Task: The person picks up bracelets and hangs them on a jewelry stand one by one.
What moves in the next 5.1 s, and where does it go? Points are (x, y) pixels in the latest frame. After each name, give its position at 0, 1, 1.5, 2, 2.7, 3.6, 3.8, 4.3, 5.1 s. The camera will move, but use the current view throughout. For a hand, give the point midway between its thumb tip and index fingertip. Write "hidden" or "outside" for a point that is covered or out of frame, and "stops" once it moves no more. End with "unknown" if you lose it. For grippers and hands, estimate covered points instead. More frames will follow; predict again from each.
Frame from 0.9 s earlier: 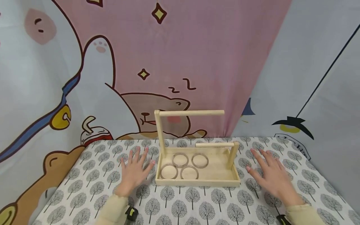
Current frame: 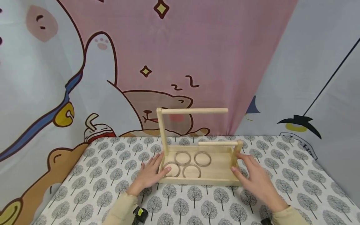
right hand: (238, 161) (199, 160) (190, 159) (186, 156) (184, 154) (183, 155) (183, 157) (184, 162) (182, 157)

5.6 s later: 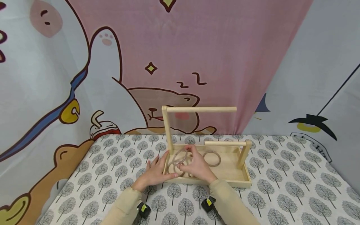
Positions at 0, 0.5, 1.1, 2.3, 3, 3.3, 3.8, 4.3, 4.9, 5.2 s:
translucent pink bangle: (181, 159) (178, 157) (177, 154) (200, 144) (213, 144) (221, 145) (233, 146) (236, 147) stops
right hand: (185, 157) (182, 158) (181, 156) (203, 145) (217, 145) (225, 146) (236, 147) (241, 148) stops

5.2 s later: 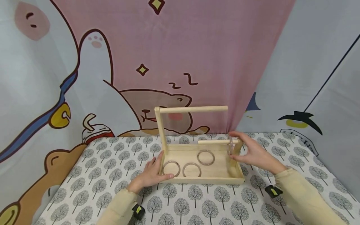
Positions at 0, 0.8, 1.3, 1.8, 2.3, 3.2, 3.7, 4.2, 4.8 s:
right hand: (234, 145) (235, 142) (233, 141) (228, 147) (217, 159) (208, 166) (204, 165) (206, 160) (208, 156)

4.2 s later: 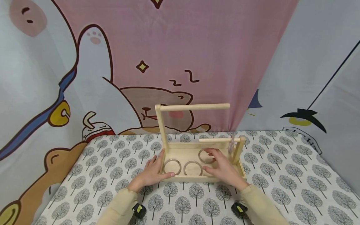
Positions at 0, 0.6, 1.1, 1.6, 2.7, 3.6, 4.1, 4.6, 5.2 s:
translucent pink bangle: (207, 156) (207, 156) (206, 156) (205, 159) (209, 166) (209, 167) (207, 165) (204, 163) (201, 163)
right hand: (207, 159) (209, 155) (208, 154) (210, 158) (212, 167) (209, 169) (208, 164) (205, 165) (202, 164)

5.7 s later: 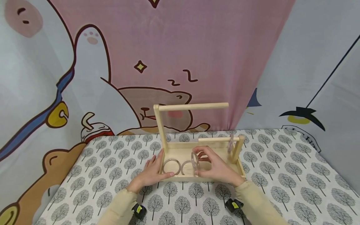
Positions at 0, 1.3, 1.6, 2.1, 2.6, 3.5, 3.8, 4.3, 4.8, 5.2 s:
translucent pink bangle: (195, 162) (193, 148) (194, 147) (195, 144) (199, 141) (213, 139) (216, 141) (218, 141) (218, 143) (217, 144)
right hand: (197, 162) (196, 150) (197, 149) (198, 144) (202, 141) (216, 140) (220, 140) stops

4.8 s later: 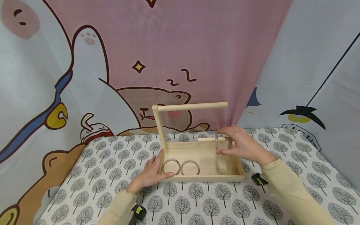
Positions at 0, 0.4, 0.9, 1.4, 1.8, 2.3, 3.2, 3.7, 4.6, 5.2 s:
translucent pink bangle: (190, 169) (190, 169) (190, 169) (190, 169) (190, 169) (190, 169) (191, 167) (190, 166) (188, 161) (185, 160)
right hand: (220, 142) (221, 142) (230, 139) (240, 140) (250, 142) (246, 151) (240, 161) stops

